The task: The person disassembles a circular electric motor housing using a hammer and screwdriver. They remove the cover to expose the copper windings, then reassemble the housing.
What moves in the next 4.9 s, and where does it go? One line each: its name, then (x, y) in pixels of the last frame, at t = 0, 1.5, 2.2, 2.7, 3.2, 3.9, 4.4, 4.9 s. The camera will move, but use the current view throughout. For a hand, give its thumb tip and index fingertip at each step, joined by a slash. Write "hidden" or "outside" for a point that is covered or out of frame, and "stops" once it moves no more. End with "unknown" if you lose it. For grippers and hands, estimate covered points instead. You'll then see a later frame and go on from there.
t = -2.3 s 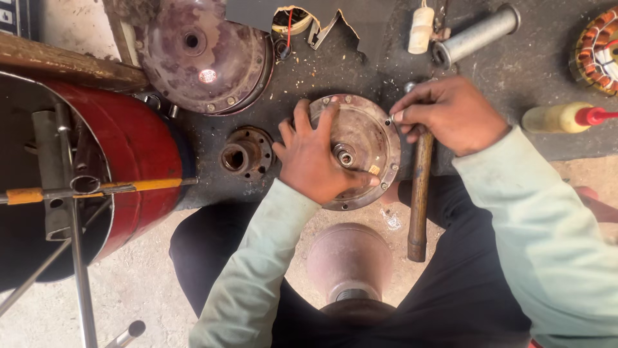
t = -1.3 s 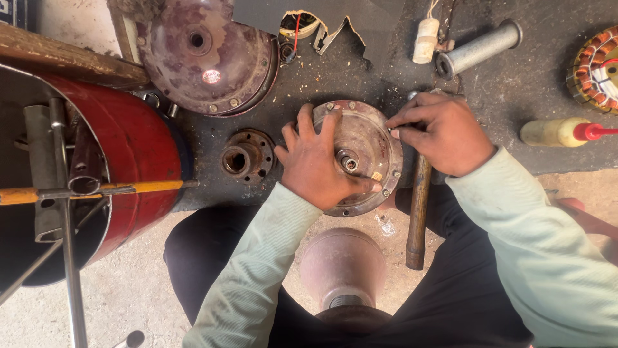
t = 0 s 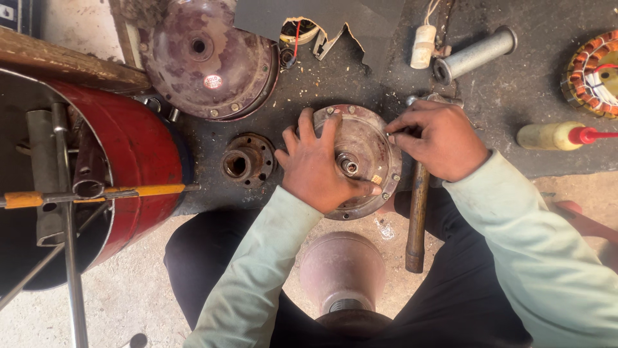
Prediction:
round metal motor housing with shaft: (347, 162) (356, 161) (360, 158) (362, 154) (365, 151) (358, 152) (351, 148) (356, 147)
left hand: (374, 199)/(335, 113) (382, 197)/(344, 114) (390, 191)/(347, 110) (391, 187)/(347, 106) (398, 176)/(339, 104) (393, 167)/(332, 115) (388, 165)/(329, 118) (394, 159)/(329, 117)
right hand: (396, 141)/(391, 127) (407, 138)/(397, 126) (409, 136)/(410, 124) (404, 122)/(418, 120) (404, 125)/(409, 119) (395, 121)/(399, 114) (393, 116)/(388, 106) (397, 114)/(393, 102)

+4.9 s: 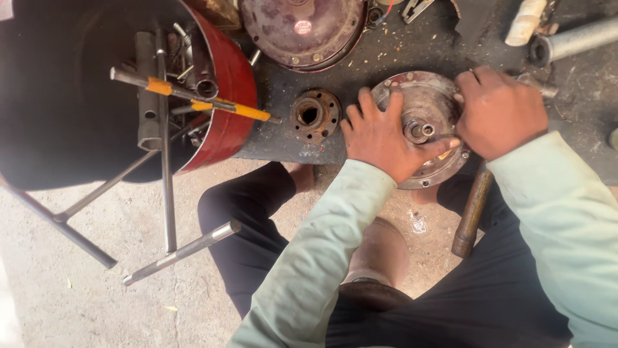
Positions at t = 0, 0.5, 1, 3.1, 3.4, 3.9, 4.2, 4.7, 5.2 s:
round metal motor housing with shaft: (417, 130) (419, 129) (422, 131) (420, 125) (424, 126) (433, 129) stops
small metal screw: hidden hidden hidden hidden (469, 186) (442, 189) stops
left hand: (456, 148)/(396, 94) (460, 148)/(399, 88) (466, 149)/(401, 87) (407, 172)/(415, 181) (420, 175)/(422, 177) (430, 178)/(430, 182) stops
right hand: (469, 103)/(468, 90) (473, 105)/(463, 86) (471, 95)/(470, 85) outside (475, 192)/(476, 181) (452, 199)/(451, 186) (453, 198)/(450, 186) (452, 193)/(454, 181) (452, 194)/(456, 183)

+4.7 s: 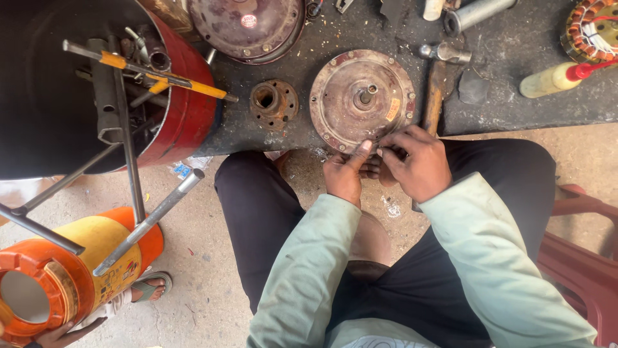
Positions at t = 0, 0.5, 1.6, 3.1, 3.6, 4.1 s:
left hand: (367, 144)/(371, 150) (368, 145)/(373, 150) (367, 143)/(372, 149) (342, 128)/(354, 141) (322, 131)/(324, 138) (349, 138)/(346, 140)
right hand: (385, 152)/(385, 141) (385, 153)/(387, 143) (387, 159)/(381, 147) outside unknown

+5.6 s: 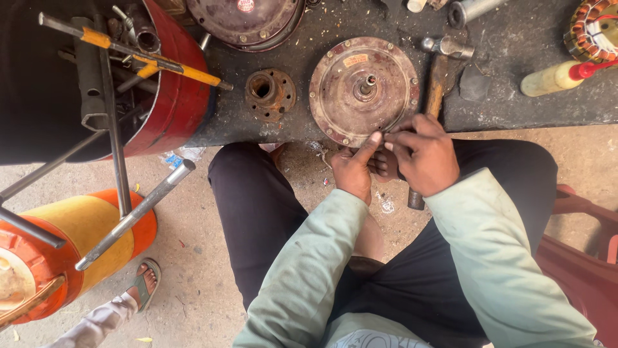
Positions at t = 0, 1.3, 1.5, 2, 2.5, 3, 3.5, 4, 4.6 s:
left hand: (376, 136)/(378, 144) (359, 130)/(371, 146) (357, 129)/(370, 146) (358, 128)/(369, 145) (357, 125)/(367, 142) (359, 128)/(374, 149) (359, 90)/(372, 57) (362, 87)/(361, 63) (358, 96)/(364, 67)
right hand: (393, 144)/(389, 135) (382, 165)/(388, 142) (382, 162)/(389, 140) (378, 159)/(378, 140) (381, 157)/(380, 143) (385, 149)/(385, 133) (401, 108)/(420, 75) (399, 114)/(415, 82) (387, 130)/(408, 95)

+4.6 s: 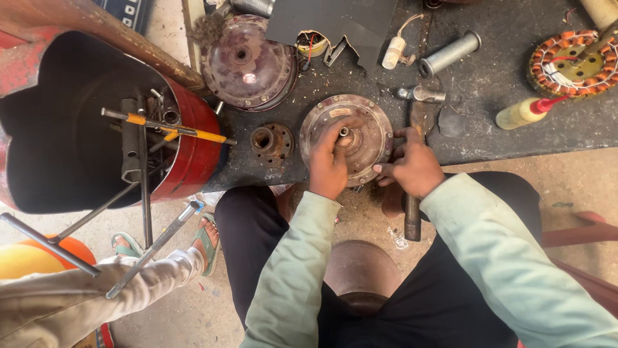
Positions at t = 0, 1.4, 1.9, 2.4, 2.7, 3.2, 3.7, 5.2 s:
long green-handled screwdriver: hidden hidden hidden hidden (434, 49) (462, 85) (459, 76) (442, 62)
left hand: (345, 141)/(346, 118) (380, 145)/(347, 93) (377, 144)/(345, 91) (378, 148)/(352, 90) (380, 148)/(346, 81) (377, 146)/(341, 94) (375, 145)/(338, 94) (372, 143)/(336, 95)

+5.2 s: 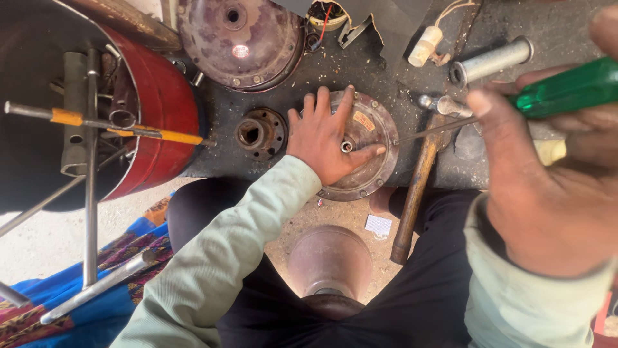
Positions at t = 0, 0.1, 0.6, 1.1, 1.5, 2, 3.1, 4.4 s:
long green-handled screwdriver: (507, 107) (505, 109) (498, 157) (494, 145) (490, 148) (497, 149) (455, 239) (400, 262)
left hand: (379, 155)/(347, 86) (379, 154)/(346, 85) (379, 153)/(344, 87) (377, 156)/(343, 87) (377, 155)/(344, 89) (373, 145)/(323, 92) (361, 153)/(343, 139) (373, 150)/(348, 86)
right hand: (487, 123)/(526, 97) (477, 109)/(512, 82) (510, 102)/(548, 89) (524, 111)/(557, 111) (521, 116)/(553, 124) (533, 157)/(562, 174) (501, 314)/(540, 319) (443, 332)/(436, 320)

